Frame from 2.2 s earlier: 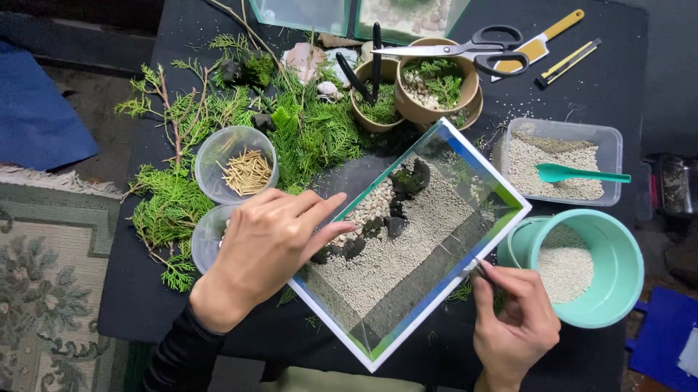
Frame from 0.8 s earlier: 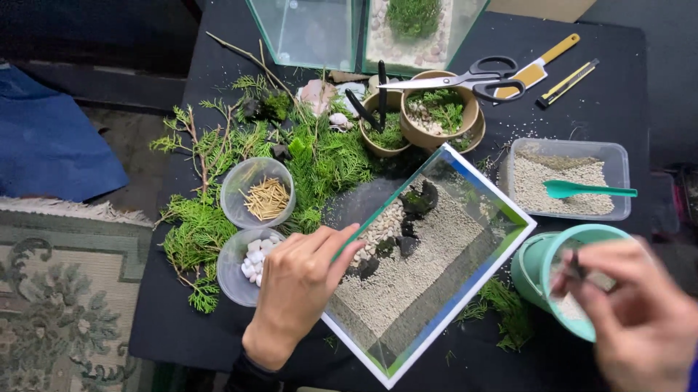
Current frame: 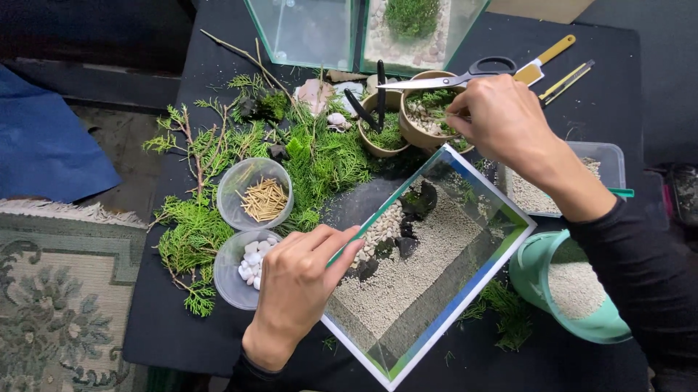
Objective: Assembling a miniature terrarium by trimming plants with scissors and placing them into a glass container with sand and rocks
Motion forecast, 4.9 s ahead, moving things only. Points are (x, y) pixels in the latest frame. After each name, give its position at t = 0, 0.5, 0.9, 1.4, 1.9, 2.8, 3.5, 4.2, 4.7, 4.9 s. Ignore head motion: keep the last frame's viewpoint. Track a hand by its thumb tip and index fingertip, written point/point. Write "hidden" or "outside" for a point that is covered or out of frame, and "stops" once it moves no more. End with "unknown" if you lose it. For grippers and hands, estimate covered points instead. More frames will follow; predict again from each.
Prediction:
small metal tweezers: (445, 114) (441, 112) (452, 112) (467, 222) (423, 185) (421, 187) (417, 190) (475, 143) (454, 109) (454, 107)
right hand: (448, 120)/(451, 113) (445, 118)/(448, 110) (450, 117)/(455, 108) (463, 225)/(447, 222) (438, 212)/(428, 202) (435, 219)/(412, 206) (429, 221)/(422, 212) (500, 163)/(470, 142) (468, 112)/(451, 107) (460, 110)/(449, 99)

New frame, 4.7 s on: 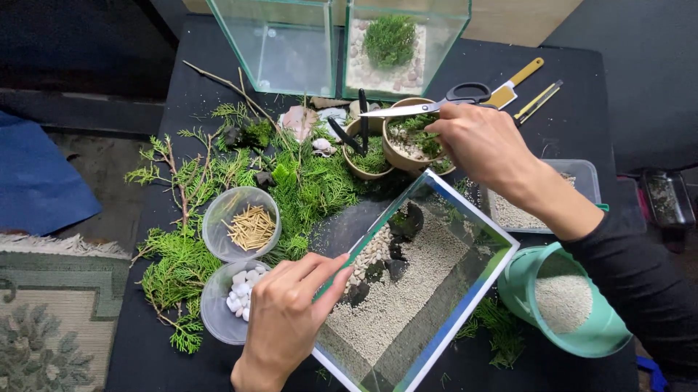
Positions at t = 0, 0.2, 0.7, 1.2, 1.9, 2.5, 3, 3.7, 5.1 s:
small metal tweezers: (434, 133) (434, 131) (431, 131) (452, 136) (440, 135) (434, 136) (452, 213) hidden hidden
right hand: (447, 136)/(431, 131) (440, 134)/(429, 123) (436, 132)/(425, 124) (467, 136)/(450, 131) (451, 135)/(436, 130) (443, 134)/(430, 131) (481, 217)/(450, 215) (399, 250)/(401, 250) (390, 256)/(395, 255)

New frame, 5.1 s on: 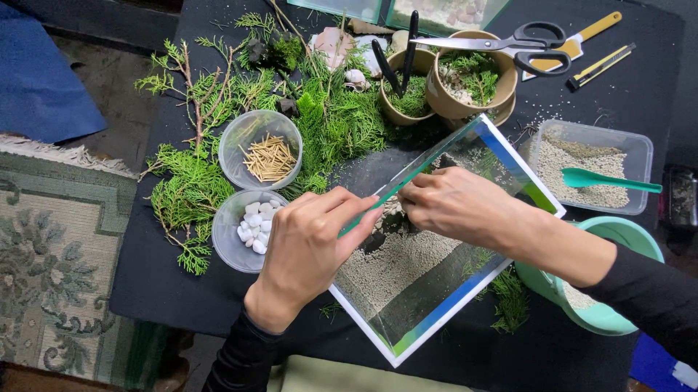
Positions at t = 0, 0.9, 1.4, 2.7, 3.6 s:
left hand: (378, 213)/(375, 206) (386, 213)/(386, 195) (382, 211)/(383, 196) (381, 211)/(378, 201) (379, 213)/(379, 201)
right hand: (417, 208)/(422, 208) (495, 76)/(488, 64) (503, 75)/(482, 61) (428, 206)/(427, 202) (433, 201)/(409, 189)

